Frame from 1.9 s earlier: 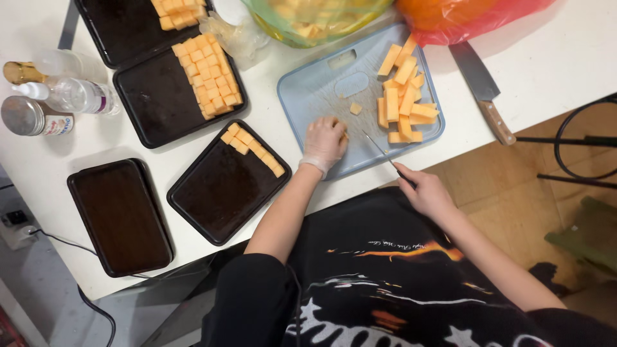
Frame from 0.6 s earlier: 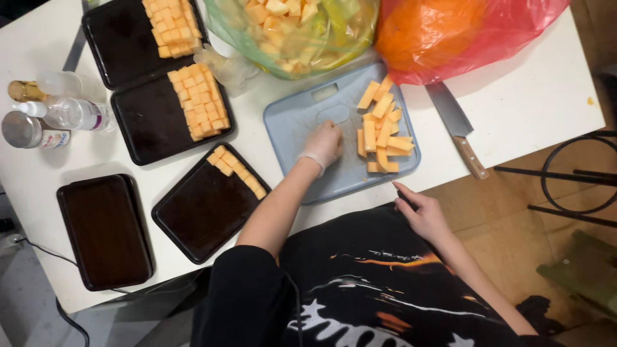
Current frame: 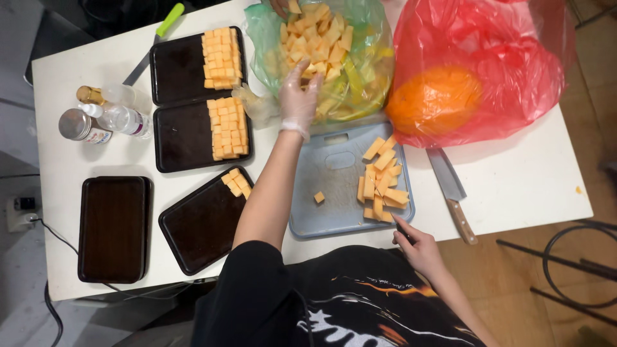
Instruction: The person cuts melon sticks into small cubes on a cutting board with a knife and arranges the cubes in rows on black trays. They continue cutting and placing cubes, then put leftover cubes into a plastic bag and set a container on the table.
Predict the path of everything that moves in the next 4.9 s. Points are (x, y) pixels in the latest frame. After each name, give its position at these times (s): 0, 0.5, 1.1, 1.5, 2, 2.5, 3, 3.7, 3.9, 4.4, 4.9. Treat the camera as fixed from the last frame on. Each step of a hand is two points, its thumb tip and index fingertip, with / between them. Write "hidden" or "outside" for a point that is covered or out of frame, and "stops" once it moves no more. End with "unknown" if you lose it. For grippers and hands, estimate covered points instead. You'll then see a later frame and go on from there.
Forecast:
small black-handled knife: (395, 224) (391, 234) (342, 230) (327, 242) (314, 250) (351, 247) (413, 265) (387, 231) (368, 227) (356, 233) (338, 248)
melon cube: (319, 198) (326, 203) (248, 205) (248, 207) (252, 204) (245, 205) (237, 206) stops
melon stick: hidden hidden hidden hidden hidden hidden (370, 186) (313, 201) (315, 200) (313, 208) (313, 207)
left hand: (319, 78)/(308, 64) (332, 205)/(326, 191) (254, 217)/(243, 208) (252, 215)/(245, 207) (253, 213)/(249, 211) (260, 209)/(256, 202) (376, 199)/(365, 165) (320, 201)/(317, 197) (316, 201)/(312, 199) (315, 213)/(314, 200) (310, 215)/(312, 196)
right hand: (396, 235)/(396, 216) (397, 251)/(391, 232) (349, 249)/(346, 230) (331, 263)/(332, 245) (315, 272)/(319, 254) (344, 268)/(352, 252) (405, 278)/(405, 265) (387, 251)/(382, 239) (368, 247)/(362, 242) (355, 255)/(353, 244) (336, 268)/(337, 255)

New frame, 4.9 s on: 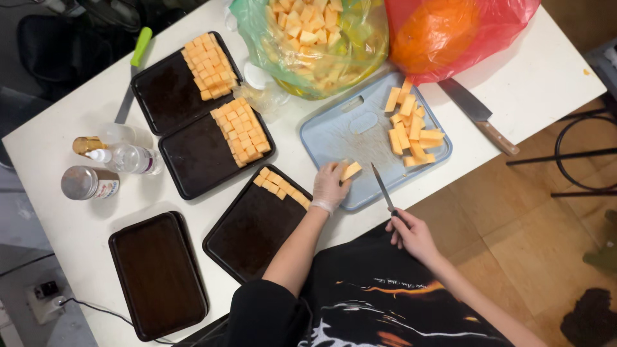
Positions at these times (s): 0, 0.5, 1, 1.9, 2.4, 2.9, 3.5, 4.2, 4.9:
small black-handled knife: (389, 200) (377, 190) (385, 192) (377, 193) (377, 193) (377, 193) (377, 192) (381, 200) (401, 187)
melon stick: (351, 172) (353, 175) (354, 176) (363, 177) (362, 176) (362, 177) (361, 176) (362, 177) (354, 164)
left hand: (351, 180)/(346, 161) (352, 187)/(346, 169) (360, 193)/(362, 180) (367, 193)/(352, 165) (365, 192)/(352, 167) (366, 191)/(352, 167) (365, 191)/(351, 167) (365, 191)/(352, 165) (362, 171)/(354, 149)
right hand: (395, 219)/(389, 208) (383, 206)/(380, 191) (392, 209)/(387, 195) (384, 209)/(380, 194) (383, 210)/(380, 194) (383, 209)/(379, 193) (383, 208)/(379, 193) (389, 217)/(385, 205) (409, 205)/(406, 192)

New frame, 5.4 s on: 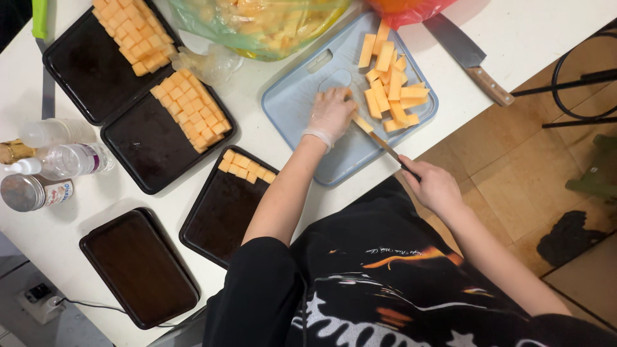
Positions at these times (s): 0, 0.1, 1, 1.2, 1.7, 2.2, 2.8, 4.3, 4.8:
small black-handled knife: (390, 152) (391, 150) (459, 136) (457, 149) (443, 150) (421, 126) (425, 124) (349, 115) (343, 130)
melon stick: (347, 93) (349, 96) (330, 125) (329, 125) (329, 123) (325, 121) (322, 121) (325, 126) (321, 122)
left hand: (348, 115)/(354, 112) (345, 119)/(356, 114) (334, 138)/(312, 113) (335, 141)/(317, 112) (339, 140)/(319, 115) (333, 132)/(318, 118) (328, 130)/(317, 119) (325, 135)/(318, 122) (324, 130)/(316, 120)
right hand: (404, 174)/(400, 158) (405, 173)/(401, 157) (464, 165)/(462, 138) (457, 176)/(462, 151) (433, 173)/(426, 151) (422, 155)/(416, 135) (426, 151)/(422, 131) (371, 151)/(358, 121) (374, 158)/(363, 130)

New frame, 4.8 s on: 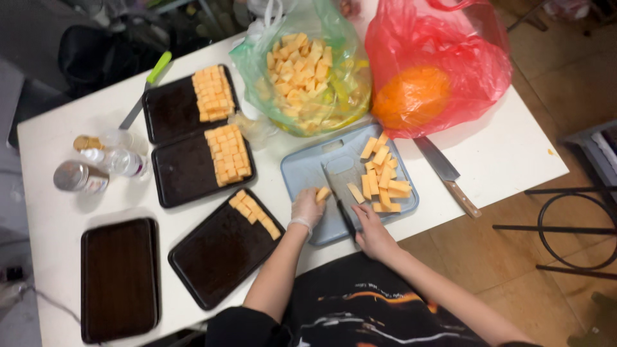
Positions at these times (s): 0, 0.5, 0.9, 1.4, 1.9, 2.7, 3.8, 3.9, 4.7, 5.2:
small black-handled knife: (338, 200) (338, 200) (338, 200) (338, 200) (338, 200) (339, 202) (394, 227) (394, 223) (389, 217) (394, 218)
green plastic bag of melon pieces: (307, 71) (307, 71) (307, 71) (307, 71) (307, 71) (307, 71) (306, 85) (303, 86) (300, 83) (299, 82)
left hand: (323, 200)/(319, 191) (325, 207)/(321, 190) (325, 211)/(321, 188) (325, 209)/(322, 187) (326, 208)/(321, 189) (322, 208)/(316, 192) (344, 151)/(344, 124) (345, 152)/(345, 128) (346, 129)/(342, 128) (348, 133)/(344, 129)
right hand: (359, 235)/(354, 208) (378, 270)/(389, 245) (379, 262)/(395, 241) outside (364, 338)/(362, 339) (348, 230)/(347, 208) (386, 257)/(389, 264) (386, 254)/(390, 261) (383, 247)/(388, 254) (387, 246)/(392, 251)

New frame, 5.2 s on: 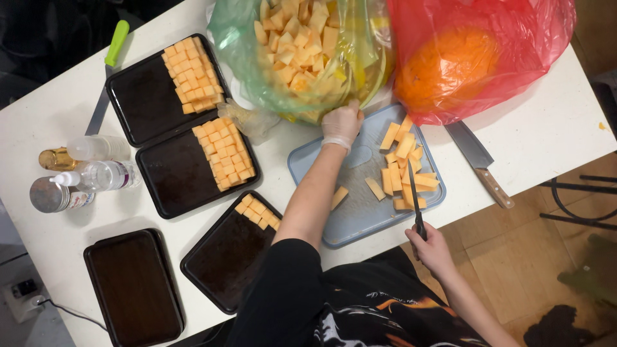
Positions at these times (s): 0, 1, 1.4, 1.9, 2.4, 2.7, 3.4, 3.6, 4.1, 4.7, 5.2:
small black-handled knife: (416, 206) (364, 223) (359, 230) (360, 230) (367, 245) (355, 234) (355, 233) (356, 234) (396, 241) (395, 202) (374, 209)
green plastic bag of melon pieces: (302, 56) (305, 133) (305, 133) hidden hidden hidden hidden hidden hidden hidden hidden
melon cube: hidden hidden hidden hidden (356, 205) (356, 205) (356, 205) (356, 205) (357, 201) (312, 211) (281, 223)
melon cube: hidden hidden hidden hidden hidden (345, 199) (345, 199) (345, 199) (329, 209) (307, 223) (289, 230)
left hand: (362, 108)/(357, 103) (344, 209)/(339, 195) (343, 209)/(337, 198) (343, 208)/(338, 199) (342, 207)/(334, 196) (336, 211)/(329, 202) (336, 210)/(330, 203) (334, 207)/(329, 199) (357, 210)/(352, 185) (317, 218)/(304, 209) (281, 230)/(275, 228)
right hand: (407, 231)/(412, 237) (373, 239)/(373, 234) (365, 242)/(365, 236) (365, 242)/(366, 239) (376, 258)/(378, 255) (364, 248)/(365, 246) (362, 244)/(364, 245) (363, 246)/(366, 247) (407, 256)/(406, 258) (414, 214)/(416, 221) (391, 217)/(386, 217)

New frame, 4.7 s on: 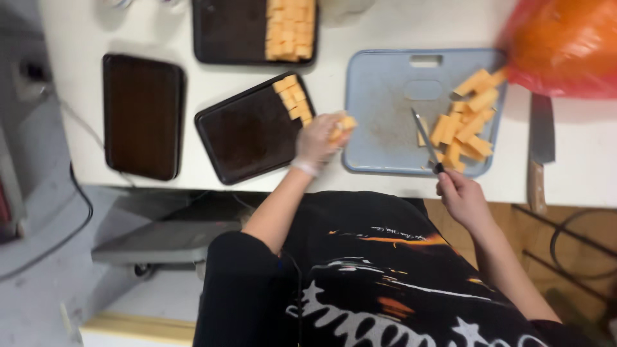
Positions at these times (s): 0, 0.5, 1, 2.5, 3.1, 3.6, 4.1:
small black-handled knife: (432, 154) (413, 150) (406, 167) (394, 167) stops
melon cube: (348, 122) (306, 126) (307, 122) (308, 126) (308, 129) (305, 123) (306, 123)
melon cube: (336, 133) (313, 134) (293, 135) hidden hidden hidden (298, 123)
left hand: (349, 132)/(341, 117) (303, 134)/(298, 128) (305, 140)/(295, 126) (304, 133)/(303, 125) (310, 137)/(300, 132) (305, 136)/(305, 123) (305, 128)/(300, 122)
right hand: (440, 176)/(437, 185) (419, 168)/(412, 167) (408, 187)/(402, 185) (397, 188)/(395, 187) stops

